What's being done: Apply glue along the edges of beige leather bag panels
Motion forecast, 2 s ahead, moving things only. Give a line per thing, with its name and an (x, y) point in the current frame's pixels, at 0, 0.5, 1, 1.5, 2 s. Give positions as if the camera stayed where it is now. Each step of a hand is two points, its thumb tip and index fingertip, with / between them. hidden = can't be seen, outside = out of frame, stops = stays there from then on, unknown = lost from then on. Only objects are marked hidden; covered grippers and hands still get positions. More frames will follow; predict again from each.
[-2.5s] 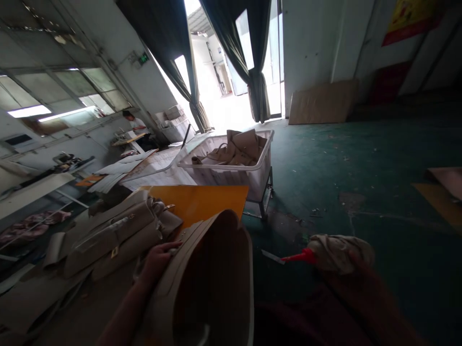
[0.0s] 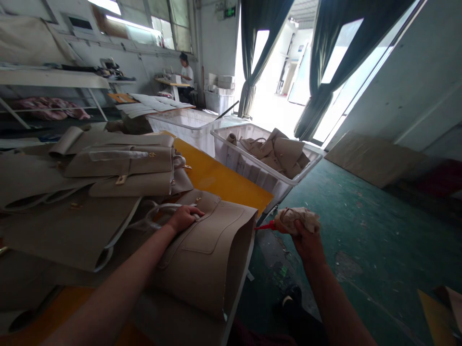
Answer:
cloth-wrapped glue bottle with red nozzle: (294, 222) (294, 230) (294, 247) (293, 268) (291, 303)
right hand: (294, 219)/(303, 210) (294, 227)/(302, 217) (295, 244)/(299, 233) (295, 266)/(298, 254) (290, 301)/(294, 281)

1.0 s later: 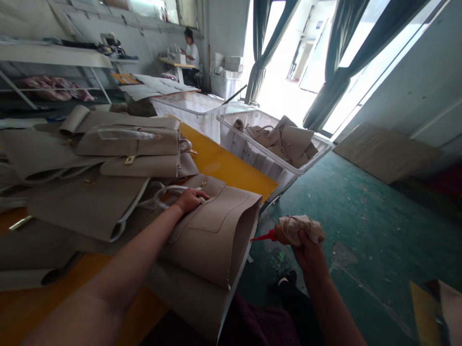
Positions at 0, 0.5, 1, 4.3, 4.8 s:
beige leather bag body: (212, 238) (210, 239) (212, 236) (219, 212) (223, 212)
cloth-wrapped glue bottle with red nozzle: (296, 232) (294, 250) (289, 280) hidden (304, 269)
left hand: (197, 202)/(209, 199) (199, 202)/(209, 199) (199, 202)/(209, 198) (197, 213)/(191, 213) (201, 215)/(197, 213)
right hand: (297, 228)/(301, 219) (296, 248)/(299, 238) (289, 278)/(293, 261) unknown

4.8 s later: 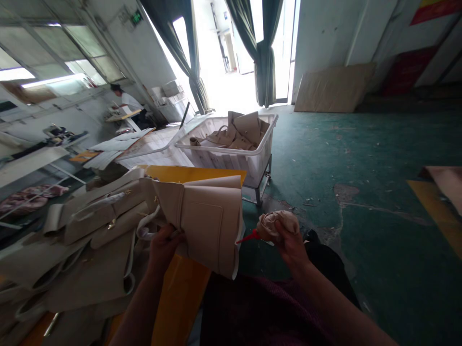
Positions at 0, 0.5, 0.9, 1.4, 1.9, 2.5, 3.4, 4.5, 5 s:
beige leather bag body: (202, 221) (200, 222) (197, 223) (197, 222) (197, 223) (197, 223) (196, 226) (193, 229) (192, 232)
cloth-wrapped glue bottle with red nozzle: (276, 227) (275, 232) (277, 233) (277, 233) (278, 236) (282, 236) (277, 235) (277, 248) (282, 262)
left hand: (183, 234)/(181, 234) (182, 237)/(178, 239) (179, 239)/(177, 235) (179, 239)/(175, 238) (178, 241)/(172, 244) (178, 241)/(174, 243) (178, 245)/(173, 245) (176, 249)/(173, 247) (173, 253)/(171, 251)
right hand: (274, 219)/(277, 216) (275, 224)/(277, 221) (278, 225)/(279, 223) (277, 227)/(279, 221) (276, 233)/(285, 222) (277, 236)/(288, 221) (272, 236)/(285, 219) (275, 246)/(281, 232) (282, 254)/(283, 246)

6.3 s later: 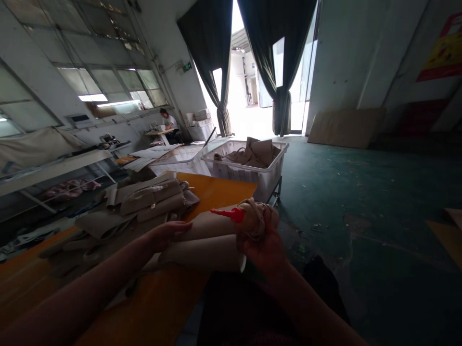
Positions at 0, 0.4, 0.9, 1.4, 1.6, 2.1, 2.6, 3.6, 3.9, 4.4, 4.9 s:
beige leather bag body: (202, 244) (212, 228) (213, 230) (214, 233) stops
cloth-wrapped glue bottle with red nozzle: (251, 218) (295, 223) (278, 209) (275, 209) (275, 213) (276, 210) (278, 220) (281, 237) (285, 246) (278, 221) (285, 241)
left hand: (197, 227)/(194, 229) (197, 228)/(194, 225) (196, 230)/(193, 226) (196, 231)/(194, 228) (196, 232)/(194, 228) (196, 233)/(194, 230) (197, 234)/(195, 231) (198, 236)/(196, 234) stops
right hand: (262, 210)/(248, 206) (298, 213)/(291, 212) (275, 202)/(280, 203) (272, 203)/(276, 203) (273, 207)/(277, 207) (273, 204)/(278, 203) (275, 213)/(278, 212) (279, 230)/(279, 230) (283, 237)/(282, 236) (276, 214)/(279, 214) (283, 233)/(283, 233)

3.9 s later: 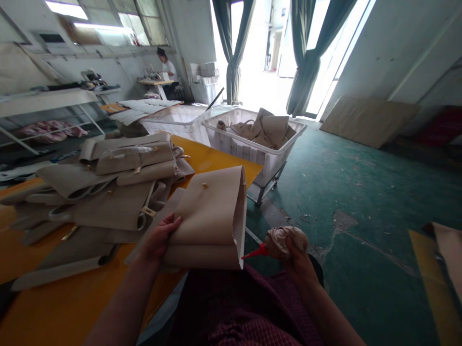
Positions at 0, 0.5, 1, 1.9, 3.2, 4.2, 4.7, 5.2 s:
beige leather bag body: (206, 219) (205, 220) (205, 219) (216, 173) (216, 202) stops
cloth-wrapped glue bottle with red nozzle: (284, 243) (281, 215) (286, 238) (312, 241) (286, 213) (287, 230) (288, 224) (288, 239)
left hand: (186, 221)/(184, 215) (186, 221)/(183, 216) (187, 221)/(183, 216) (203, 136)/(209, 135) (204, 203)/(201, 201) stops
right hand: (286, 235)/(282, 231) (282, 208)/(284, 206) (287, 231)/(285, 228) (316, 231)/(312, 229) (287, 206)/(289, 206) (289, 220)/(290, 221) (289, 218)/(291, 218) (290, 232)/(289, 231)

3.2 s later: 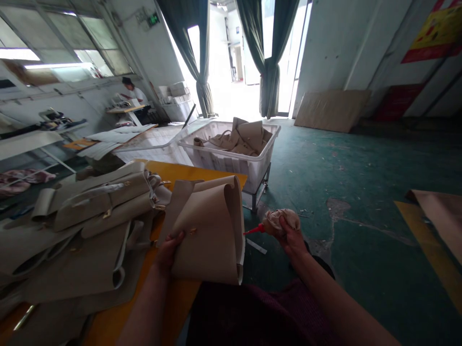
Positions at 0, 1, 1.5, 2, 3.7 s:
cloth-wrapped glue bottle with red nozzle: (280, 223) (285, 243) (284, 236) (287, 255) (291, 256)
right hand: (279, 216)/(282, 214) (284, 233)/(286, 230) (283, 230)/(286, 227) (287, 247)/(287, 243) (293, 248)/(291, 243)

